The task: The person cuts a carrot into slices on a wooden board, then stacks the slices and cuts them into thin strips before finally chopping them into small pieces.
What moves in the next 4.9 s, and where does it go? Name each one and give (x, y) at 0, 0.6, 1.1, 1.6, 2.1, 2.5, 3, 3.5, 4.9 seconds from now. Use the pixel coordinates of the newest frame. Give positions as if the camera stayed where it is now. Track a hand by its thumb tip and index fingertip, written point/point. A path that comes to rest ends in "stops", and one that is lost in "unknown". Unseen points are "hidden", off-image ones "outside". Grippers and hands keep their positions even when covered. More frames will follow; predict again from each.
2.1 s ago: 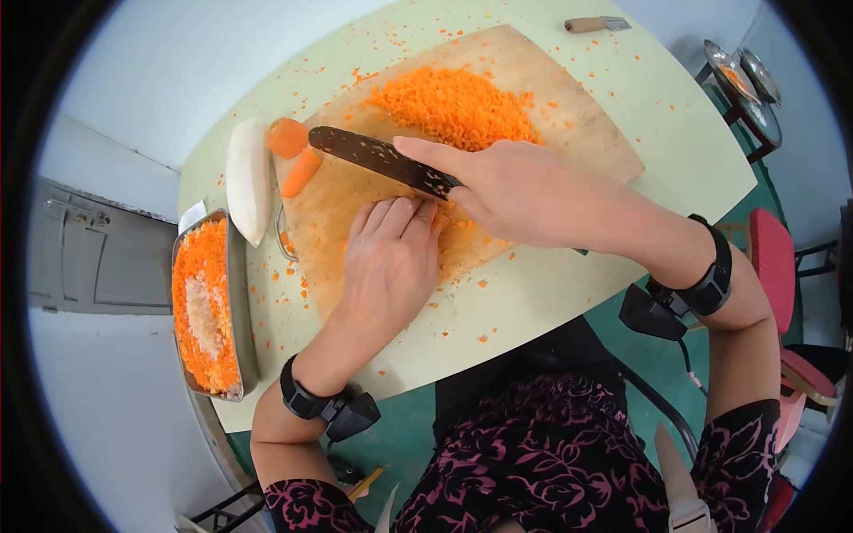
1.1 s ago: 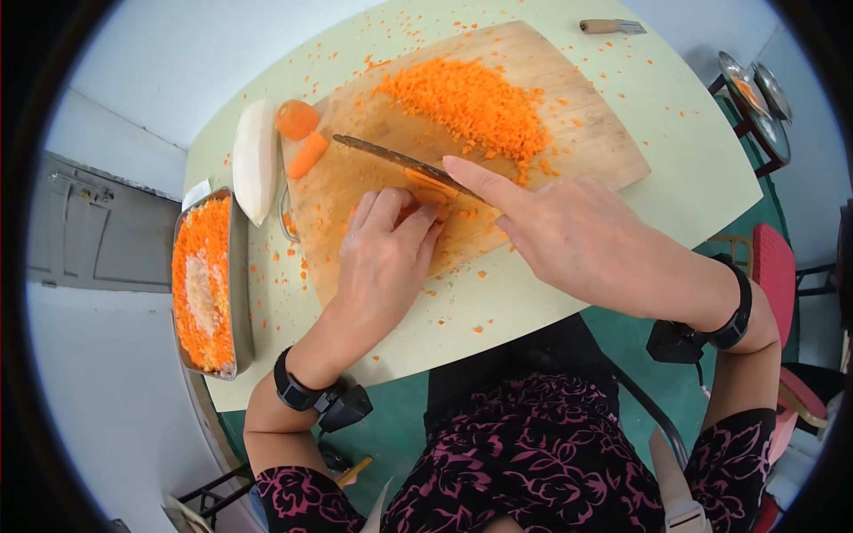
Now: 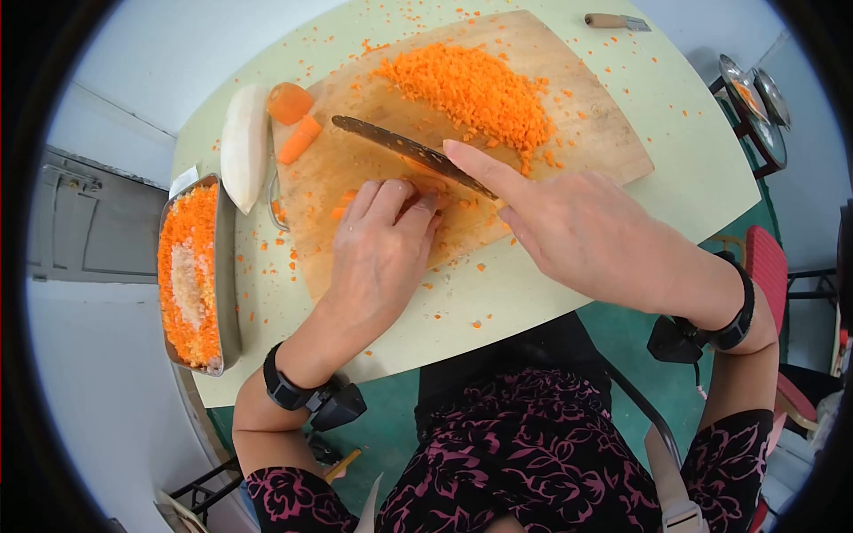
black kitchen knife with teal handle: (456, 172) (446, 170) (444, 179) (459, 181) (460, 186) (458, 187) (436, 180) (437, 175) (437, 190)
stack of carrot slices: (413, 191) (406, 190) (407, 188) (403, 188) (402, 186) (402, 188) (396, 187) (396, 189) (384, 192)
left hand: (424, 220)/(432, 197) (422, 223)/(425, 201) (420, 224)/(424, 199) (414, 226)/(412, 198) (403, 215)/(416, 193) (405, 231)/(414, 194) (406, 234)/(416, 193) (406, 235)/(415, 198) (397, 225)/(410, 206)
right hand: (528, 218)/(472, 147) (513, 201)/(447, 142) (528, 226)/(460, 164) (547, 231)/(478, 166) (548, 240)/(483, 174) (546, 243)/(478, 175) (544, 239)/(461, 177) (503, 212)/(429, 150) (506, 219)/(426, 164)

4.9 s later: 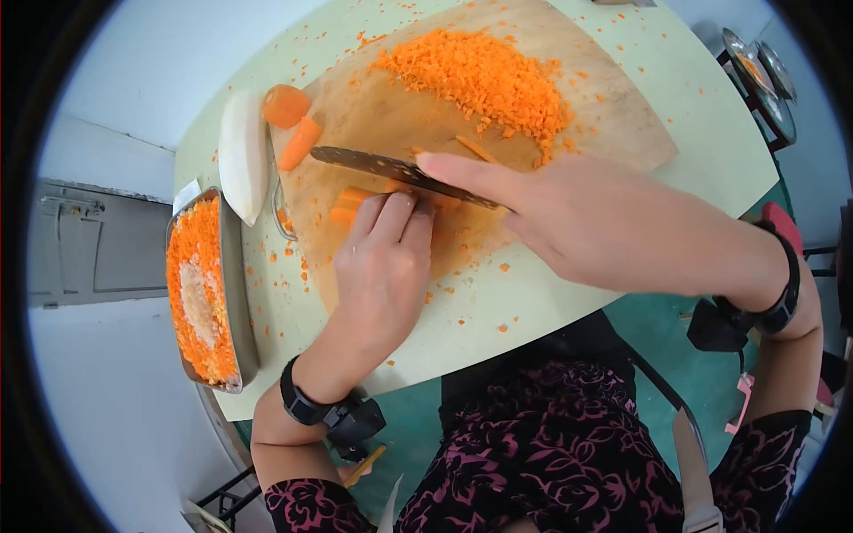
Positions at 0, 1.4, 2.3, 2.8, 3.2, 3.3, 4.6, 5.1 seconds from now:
black kitchen knife with teal handle: (453, 191) (429, 182) (429, 193) (372, 175) (430, 166) (435, 179) (412, 194) (396, 186)
stack of carrot slices: (395, 193) (390, 189) (381, 195) (367, 201) (379, 200) (378, 199) (365, 202) (364, 202)
narrow carrot chunk: (299, 143) (299, 143) (299, 143) (299, 143) (308, 116) stops
right hand: (530, 218)/(439, 163) (537, 225)/(444, 166) (512, 228)/(422, 168) (490, 225)/(395, 169) (472, 180)/(398, 122) (492, 200)/(412, 138) (536, 245)/(440, 186) (466, 208)/(371, 150)

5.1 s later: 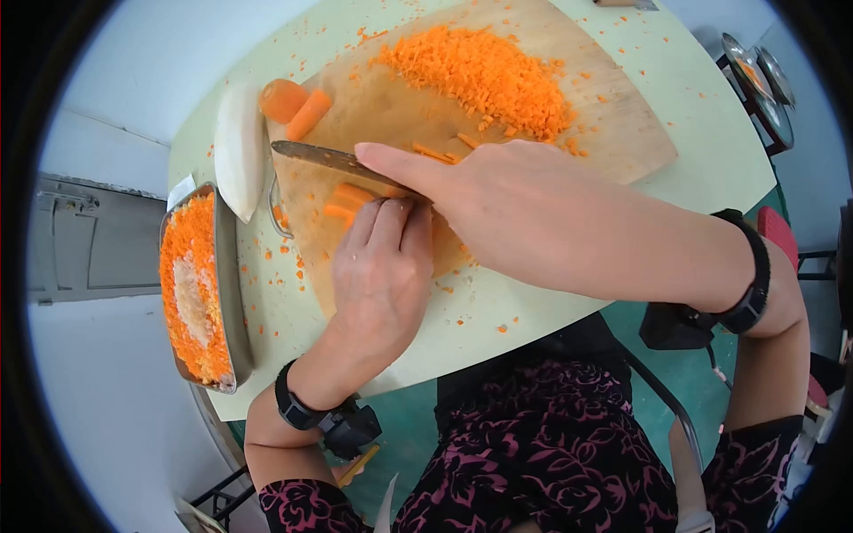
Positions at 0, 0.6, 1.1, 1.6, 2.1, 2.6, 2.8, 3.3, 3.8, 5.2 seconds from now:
black kitchen knife with teal handle: (397, 184) (413, 192) (413, 194) (372, 182) (438, 154) (483, 93) (482, 98) (515, 75) (545, 59) (541, 70)
stack of carrot slices: (363, 200) (361, 199) (359, 200) (358, 202) (356, 204) (392, 223) stops
bunch of thin carrot strips: (445, 151) (445, 151) (445, 151) (445, 151) (445, 151) (445, 151) (445, 151) (445, 151) (500, 175) (472, 164)
left hand: (412, 240)/(419, 203) (411, 242)/(414, 208) (410, 243)/(414, 209) (412, 244)/(416, 210) (414, 222)/(426, 196) (336, 108)/(372, 106) (358, 74)/(423, 81) (362, 122)/(389, 117) (459, 122)/(460, 96) (402, 175)/(404, 168)
right hand: (468, 208)/(372, 146) (504, 236)/(417, 168) (511, 241)/(422, 172) (494, 249)/(390, 175) (495, 186)/(434, 124) (513, 106)/(484, 98) (514, 108)/(466, 90) (533, 84)/(505, 80) (557, 63)/(541, 72) (541, 84)/(528, 84)

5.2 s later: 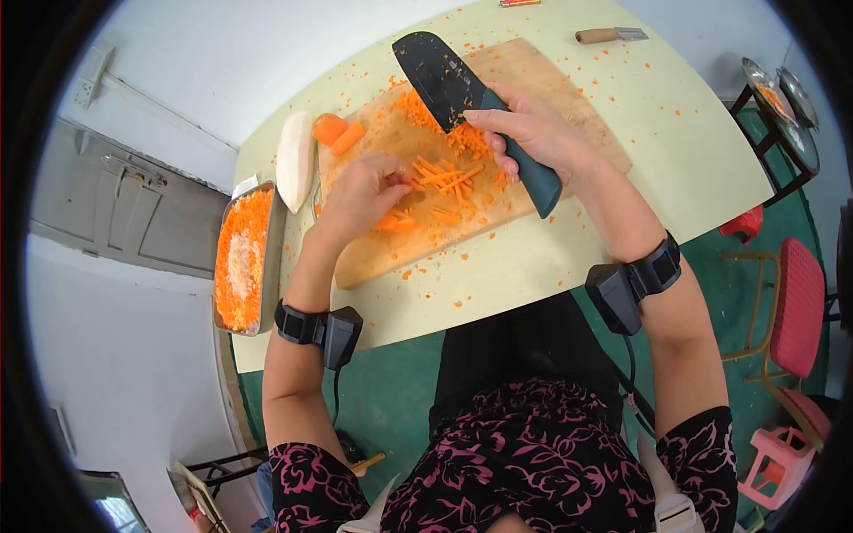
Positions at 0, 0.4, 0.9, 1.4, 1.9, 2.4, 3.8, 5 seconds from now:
black kitchen knife with teal handle: (473, 107) (466, 114) (470, 112) (467, 114) (441, 145) (424, 196) (412, 185) (411, 199)
stack of carrot slices: (395, 221) (395, 221) (397, 218) (400, 215) (413, 209) (414, 209) (396, 221) (397, 212)
left hand: (400, 185)/(402, 181) (400, 204)/(403, 195) (431, 222)/(430, 215) (397, 195)/(402, 190) (410, 221)/(410, 212) (415, 219)/(412, 203) (388, 217)/(392, 204) (396, 208)/(399, 196)
right hand: (466, 117)/(471, 118) (461, 126)/(464, 125) (462, 122)/(469, 122) (462, 128)/(466, 124) (453, 162)/(443, 144) (449, 220)/(431, 183) (429, 198)/(426, 176) (430, 221)/(431, 198)

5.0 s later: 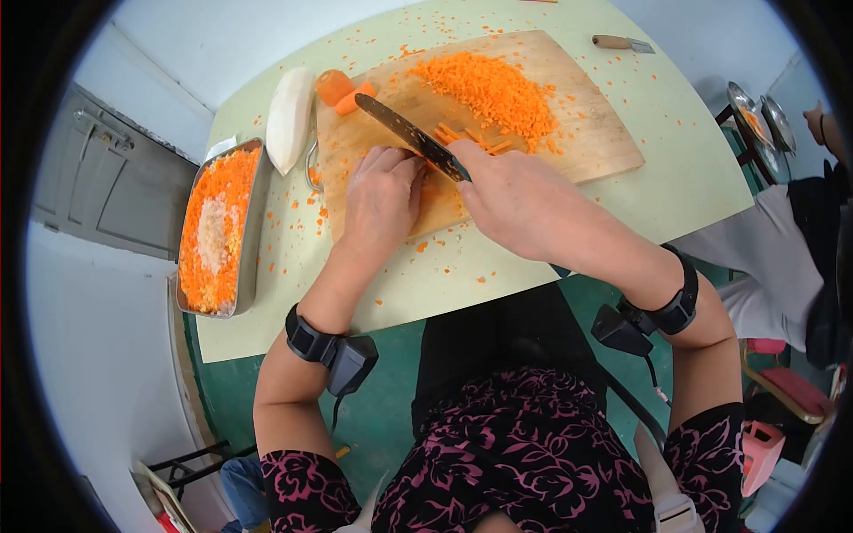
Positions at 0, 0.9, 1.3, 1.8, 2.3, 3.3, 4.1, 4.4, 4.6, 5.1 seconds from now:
black kitchen knife with teal handle: (448, 161) (440, 141) (430, 160) (415, 155) (469, 121) (499, 104) (546, 93) stops
stack of carrot slices: (424, 176) (417, 179) (412, 176) (413, 182) (408, 193) (420, 187) stops
bunch of thin carrot strips: (472, 140) (472, 140) (472, 140) (472, 140) (472, 140) (472, 140) (472, 140) (469, 151) (463, 150) (422, 122)
left hand: (416, 173)/(421, 161) (411, 177)/(420, 165) (409, 178)/(419, 164) (410, 179)/(419, 166) (404, 166)/(413, 155) (381, 68)/(446, 79) (434, 124)/(438, 99) (455, 164)/(479, 131) (455, 159)/(466, 137) (414, 134)/(409, 119)
right hand: (469, 186)/(468, 164) (456, 156)/(460, 148) (454, 183)/(456, 164) (441, 179)/(448, 174) (480, 136)/(476, 141) (522, 107)/(508, 112) (558, 90)/(558, 117) (559, 91)/(555, 115) (558, 91)/(555, 113) (552, 93)/(550, 110)

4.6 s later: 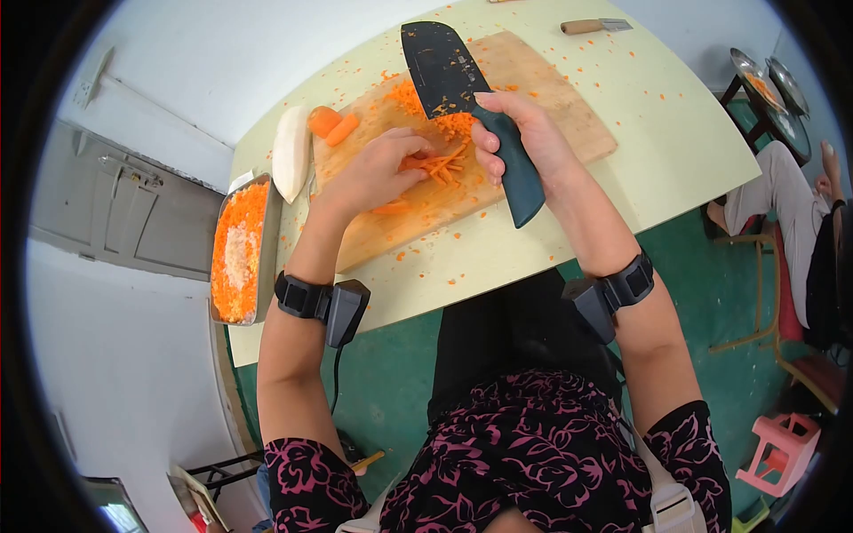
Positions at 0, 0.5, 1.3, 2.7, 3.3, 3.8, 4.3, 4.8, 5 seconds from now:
black kitchen knife with teal handle: (472, 105) (470, 106) (469, 108) (465, 110) (469, 120) (471, 127) (454, 158) (437, 162) (425, 169)
bunch of thin carrot strips: (432, 164) (397, 143) (398, 146) (397, 143) (395, 144) (421, 150) (396, 148) stops
left hand: (421, 174)/(431, 152) (389, 156)/(384, 143) (401, 128)/(400, 127) (389, 158)/(394, 138) (393, 158)/(387, 133) (418, 155)/(414, 151) (386, 165)/(374, 153) (390, 165)/(380, 145) (390, 163)/(383, 146)
right hand: (479, 96)/(486, 117) (473, 100)/(483, 115) (473, 102)/(480, 115) (466, 108)/(473, 120) (462, 129)/(462, 126) (479, 146)/(469, 132) (464, 185)/(463, 159) (446, 186)/(448, 166) (436, 192)/(438, 173)

